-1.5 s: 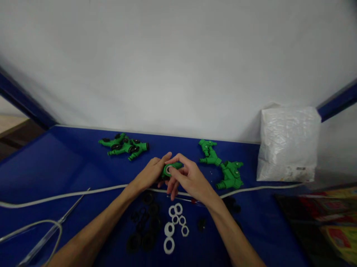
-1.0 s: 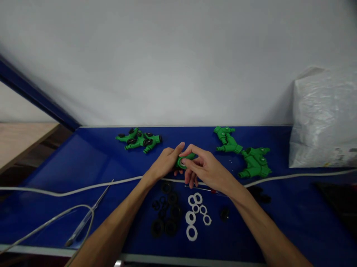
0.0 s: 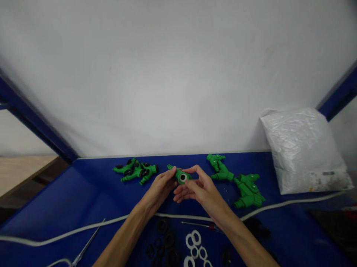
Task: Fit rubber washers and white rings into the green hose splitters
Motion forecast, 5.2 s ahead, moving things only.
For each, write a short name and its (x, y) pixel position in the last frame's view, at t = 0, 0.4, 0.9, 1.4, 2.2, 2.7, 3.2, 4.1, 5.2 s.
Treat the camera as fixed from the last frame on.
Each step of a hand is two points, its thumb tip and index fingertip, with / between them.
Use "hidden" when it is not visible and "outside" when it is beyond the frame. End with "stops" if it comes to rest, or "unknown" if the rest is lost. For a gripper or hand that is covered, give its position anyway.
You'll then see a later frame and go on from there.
green hose splitter: (180, 177) (181, 174) (182, 173) (181, 173) (156, 173) (165, 178) (168, 180) (173, 186) (173, 187)
black threaded adapter ring: (162, 225) (162, 225) (162, 225) (162, 225) (162, 225) (164, 227) (175, 183) (178, 186) (177, 187)
left hand: (177, 167)/(183, 172) (182, 174)/(186, 174) (184, 173)/(186, 176) (183, 173)/(185, 176) (157, 158)/(161, 165) (163, 162)/(169, 167) (174, 167)/(179, 173) (181, 173)/(186, 179) (181, 172)/(184, 177)
right hand: (183, 177)/(184, 174) (183, 177)/(188, 174) (185, 176)/(189, 174) (185, 174)/(188, 175) (165, 209)/(165, 205) (164, 229)/(154, 226) (177, 188)/(172, 180) (173, 191)/(179, 188) (175, 198)/(178, 181)

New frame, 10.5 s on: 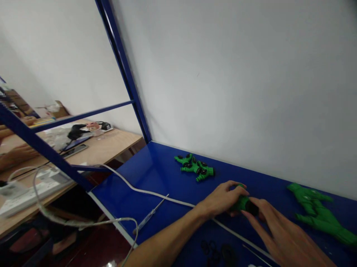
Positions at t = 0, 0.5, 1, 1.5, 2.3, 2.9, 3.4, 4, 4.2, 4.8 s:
green hose splitter: (240, 202) (246, 201) (245, 201) (244, 200) (245, 198) (246, 202) stops
black threaded adapter ring: (252, 208) (255, 210) (259, 210) (257, 210) (258, 209) (257, 212) stops
left hand: (248, 194)/(249, 189) (248, 191)/(250, 188) (250, 190)/(250, 188) (244, 184)/(250, 189) (236, 179)/(246, 180) (245, 184)/(248, 186) stops
right hand: (273, 234)/(243, 214) (251, 216)/(252, 210) (254, 213)/(256, 210) (254, 215)/(257, 213) (255, 213)/(258, 206) (254, 217)/(258, 216) (256, 213)/(261, 214) (255, 216)/(259, 213) (255, 213)/(261, 215) (254, 217)/(261, 218)

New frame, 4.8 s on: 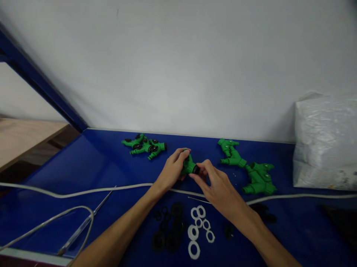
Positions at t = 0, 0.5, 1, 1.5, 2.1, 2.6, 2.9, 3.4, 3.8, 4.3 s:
green hose splitter: (189, 165) (190, 166) (187, 165) (189, 164) (189, 164) (189, 164) (179, 156) (177, 157) (179, 158) (185, 162)
black threaded adapter ring: (196, 170) (197, 173) (195, 169) (196, 169) (196, 169) (197, 171) (188, 156) (185, 154) (186, 153) (193, 163)
small white ring: (199, 222) (199, 222) (199, 222) (199, 222) (199, 222) (199, 222) (199, 222) (199, 222) (199, 220) (197, 178)
left hand: (188, 151)/(192, 152) (190, 152)/(193, 151) (187, 151)/(193, 153) (187, 151)/(192, 150) (188, 151)/(192, 150) (189, 151)/(193, 149) (177, 144)/(184, 145) (178, 144)/(183, 148) (179, 144)/(184, 148) (185, 147)/(191, 148)
right hand: (192, 175)/(196, 174) (197, 167)/(202, 175) (193, 175)/(194, 172) (192, 172)/(198, 172) (194, 170)/(198, 170) (193, 172)/(198, 172) (193, 200)/(198, 203) (195, 220)/(197, 226) (199, 222)/(197, 221) (196, 178)/(199, 179)

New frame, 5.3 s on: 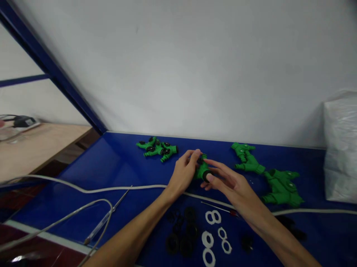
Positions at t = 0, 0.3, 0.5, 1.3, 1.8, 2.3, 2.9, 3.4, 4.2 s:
green hose splitter: (202, 168) (206, 165) (207, 161) (210, 160) stops
black threaded adapter ring: (208, 177) (208, 171) (216, 167) (213, 169) (214, 169) (213, 168) (211, 165) stops
small white ring: (208, 177) (208, 172) (209, 171) (213, 168) (215, 168) (214, 167) (213, 166) (213, 166) (210, 165)
left hand: (199, 150)/(204, 155) (206, 155)/(210, 153) (214, 162)/(210, 152) (210, 169)/(214, 163) (212, 168)/(215, 165) (212, 168)/(215, 162) (213, 162)/(215, 158) stops
right hand: (207, 174)/(202, 162) (211, 170)/(206, 161) (217, 165)/(213, 157) (214, 169)/(209, 160) (216, 169)/(211, 160) stops

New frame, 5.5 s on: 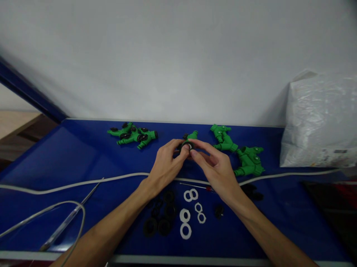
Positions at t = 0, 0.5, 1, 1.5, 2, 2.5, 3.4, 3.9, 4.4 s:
black threaded adapter ring: (187, 147) (193, 147) (194, 150) (193, 151) (191, 147) (196, 148) stops
left hand: (188, 145)/(192, 143) (188, 145)/(195, 145) (192, 143)/(194, 144) (194, 144)/(192, 148) (188, 139)/(194, 145) (193, 151)/(197, 140) (197, 152)/(196, 142) (198, 150)/(197, 143) (197, 148)/(201, 139)

